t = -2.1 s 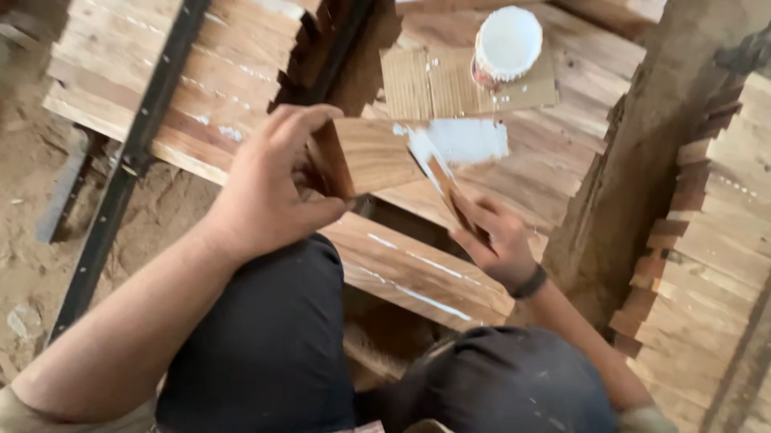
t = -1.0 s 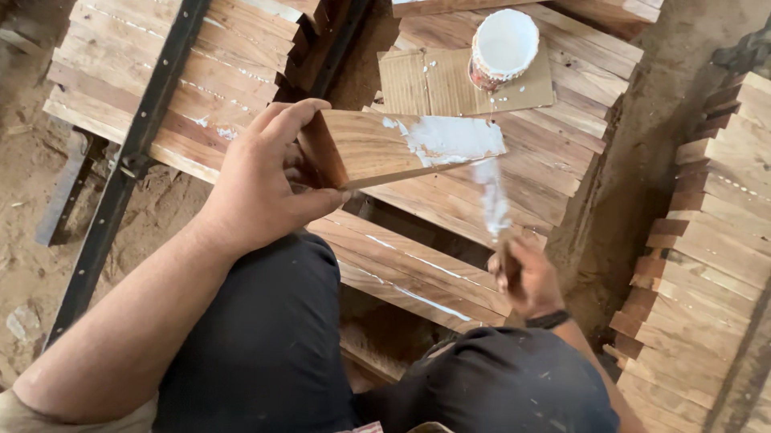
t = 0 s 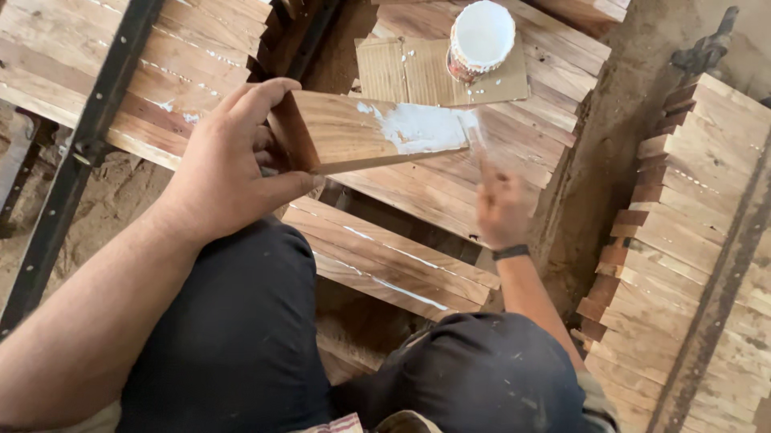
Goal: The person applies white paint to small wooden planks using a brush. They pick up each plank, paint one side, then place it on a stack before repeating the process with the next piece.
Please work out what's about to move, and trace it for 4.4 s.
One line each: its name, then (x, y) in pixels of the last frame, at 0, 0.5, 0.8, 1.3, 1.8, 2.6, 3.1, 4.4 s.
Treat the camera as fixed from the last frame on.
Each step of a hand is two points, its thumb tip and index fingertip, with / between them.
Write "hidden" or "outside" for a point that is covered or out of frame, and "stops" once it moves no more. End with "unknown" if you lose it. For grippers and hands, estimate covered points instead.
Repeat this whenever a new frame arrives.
wooden plank with pale grain: (379, 130) (394, 129) (385, 129) (388, 130) (398, 126) (363, 109) (379, 101) (368, 103)
flat wooden glue spreader: (479, 154) (454, 158) (421, 150) (430, 132) (520, 136) (513, 55) (477, 103) (440, 121)
left hand: (314, 180)/(293, 82) (327, 178)/(309, 78) (328, 185)/(307, 88) (332, 180)/(315, 84) (345, 174)/(324, 83) (329, 156)/(300, 68) (344, 146)/(321, 53) (347, 151)/(318, 55)
right hand: (488, 181)/(495, 163) (470, 191)/(466, 167) (449, 205)/(442, 168) (457, 169)/(448, 134) (529, 165)/(522, 144) (541, 64)/(529, 68) (516, 156)/(495, 135) (453, 198)/(437, 151)

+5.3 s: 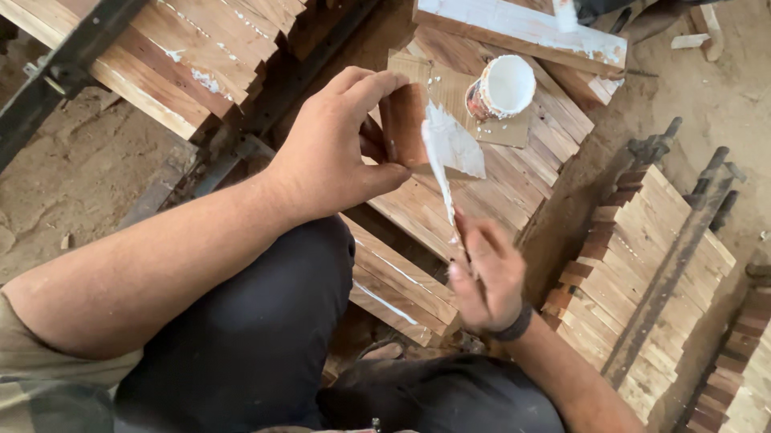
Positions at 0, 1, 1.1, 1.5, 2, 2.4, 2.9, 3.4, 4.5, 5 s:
wooden plank with pale grain: (438, 136) (423, 125) (432, 124) (475, 118) (495, 129) (489, 135) (443, 152) (422, 228) (390, 233) (396, 231)
flat wooden glue spreader: (446, 192) (449, 160) (446, 168) (475, 151) (454, 180) (484, 225) (499, 157) (529, 295) (503, 291) (510, 288)
left hand: (402, 170)/(405, 79) (403, 168)/(396, 43) (401, 171)/(387, 34) (391, 162)/(376, 23) (389, 166)/(386, 49) (358, 155)/(348, 45) (315, 147)/(318, 68) (280, 180)/(295, 145) (299, 186)/(293, 182) (305, 170)/(299, 141)
right hand: (466, 249)/(467, 212) (460, 228)/(466, 173) (462, 232)/(471, 177) (473, 201)/(479, 152) (464, 220)/(471, 176) (469, 257)/(476, 237) (485, 171)/(480, 167) (508, 318)/(516, 303) (489, 306)/(494, 292) (492, 300)/(500, 291)

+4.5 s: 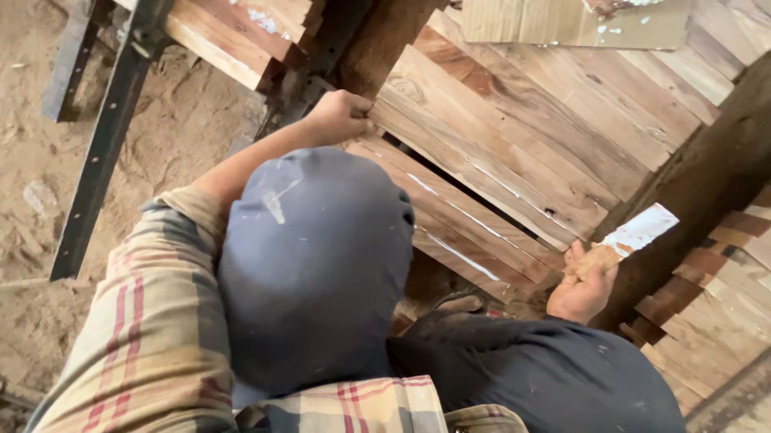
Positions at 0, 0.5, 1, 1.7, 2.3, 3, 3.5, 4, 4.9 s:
wooden plank with pale grain: (470, 178) (473, 176) (468, 188) (484, 191) stops
flat wooden glue spreader: (623, 243) (633, 241) (612, 236) (643, 215) (665, 198) (702, 137) outside outside (664, 135)
wooden plank with a dark knot hole: (482, 164) (493, 164) (486, 175) (501, 174) stops
plain light brown wooden plank: (496, 142) (496, 142) (496, 142) (507, 158) (497, 163) (520, 158) stops
wooden plank with darker grain: (512, 119) (512, 119) (512, 119) (512, 119) (528, 132) (522, 90) (479, 69) (467, 68) (612, 73)
left hand: (374, 126)/(368, 122) (379, 107)/(373, 74) (375, 114)/(380, 94) (391, 81)/(390, 79) (402, 71)/(404, 63) (368, 2)/outside (335, 19)/outside (345, 67)/(331, 14) (447, 88)/outside
right hand: (600, 260)/(609, 243) (605, 254)/(618, 243) (590, 256)/(593, 244) (619, 240)/(625, 223) (641, 228)/(641, 214) (678, 176)/(672, 166) outside outside (658, 179)/(664, 165)

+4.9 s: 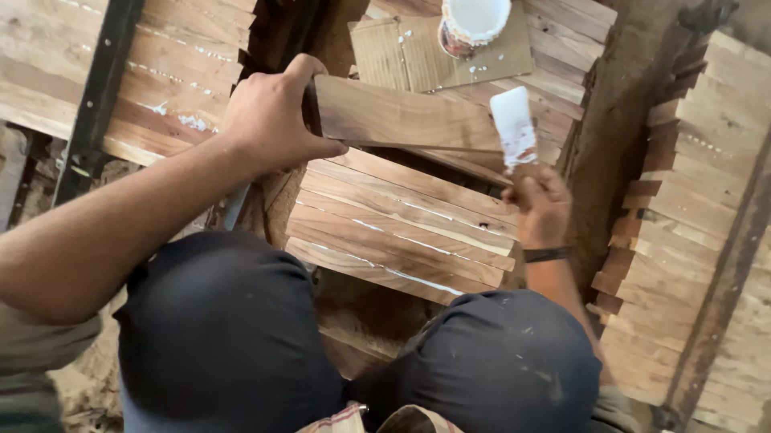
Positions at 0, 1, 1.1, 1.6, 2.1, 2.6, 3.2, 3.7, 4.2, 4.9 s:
flat wooden glue spreader: (518, 144) (490, 176) (525, 171) (532, 163) (472, 157) (487, 148) (500, 162) (495, 163) (505, 151) (522, 151)
wooden plank with darker grain: (412, 120) (422, 131) (420, 128) (416, 129) (420, 128) (435, 130) (431, 131) (423, 127) stops
left hand: (339, 149)/(317, 74) (323, 162)/(307, 80) (320, 164)/(305, 80) (313, 163)/(295, 80) (318, 156)/(303, 74) (329, 159)/(329, 67) (327, 160)/(323, 70) (324, 152)/(313, 66) (318, 151)/(309, 65) (316, 151)/(303, 65)
right hand: (526, 175)/(526, 165) (493, 207)/(503, 182) (499, 200)/(515, 182) (506, 185)/(517, 171) (483, 194)/(489, 176) (485, 181)/(488, 161) (493, 186)/(504, 170) (484, 187)/(497, 170) (490, 184)/(503, 167) (506, 175)/(514, 163)

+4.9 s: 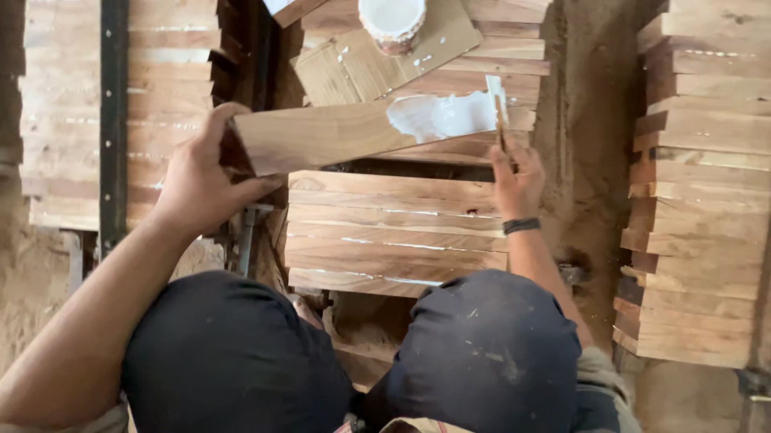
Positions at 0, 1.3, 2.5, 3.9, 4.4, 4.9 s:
flat wooden glue spreader: (500, 120) (453, 120) (396, 129) (466, 47) (454, 135) (386, 127)
left hand: (278, 183)/(242, 112) (282, 173)/(246, 98) (286, 174)/(250, 100) (303, 163)/(271, 102) (313, 163)/(278, 95) (311, 159)/(277, 87)
right hand: (490, 150)/(497, 135) (457, 152)/(460, 129) (421, 176)/(415, 149) (495, 41)/(487, 57) (467, 173)/(464, 144) (401, 180)/(397, 146)

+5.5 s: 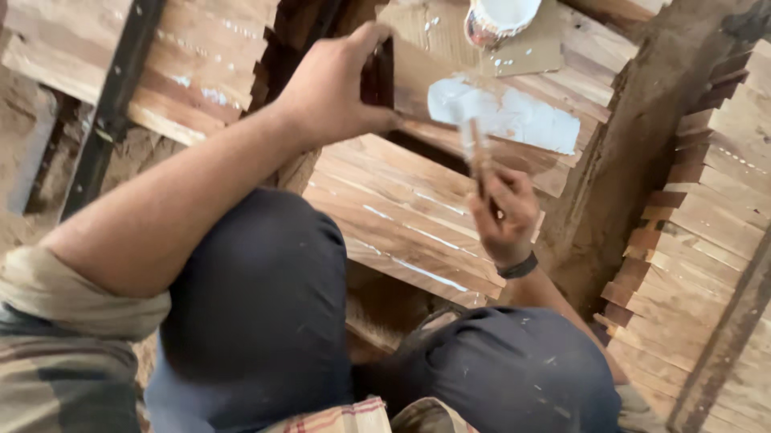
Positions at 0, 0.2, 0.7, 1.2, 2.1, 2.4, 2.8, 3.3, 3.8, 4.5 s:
flat wooden glue spreader: (475, 150) (451, 108) (505, 119) (443, 107) (448, 146) (529, 169) (470, 132) (542, 95) (514, 2) (534, 85)
wooden plank with darker grain: (479, 106) (478, 107) (476, 105) (485, 106) (482, 104) (469, 106) (479, 100) (458, 98) (444, 97) (445, 85)
left hand: (395, 119)/(391, 31) (390, 128)/(387, 38) (386, 128)/(379, 40) (395, 129)/(405, 48) (394, 122)/(400, 43) (378, 121)/(387, 53) (396, 117)/(401, 36) (378, 122)/(382, 45) (373, 127)/(379, 59) (378, 108)/(382, 35)
right hand: (479, 196)/(487, 170) (465, 167)/(468, 137) (487, 166)/(501, 136) (445, 180)/(448, 145) (470, 174)/(449, 171) (527, 209)/(528, 192) (460, 191)/(470, 151) (541, 145)/(547, 118) (534, 3)/outside (563, 124)/(547, 104)

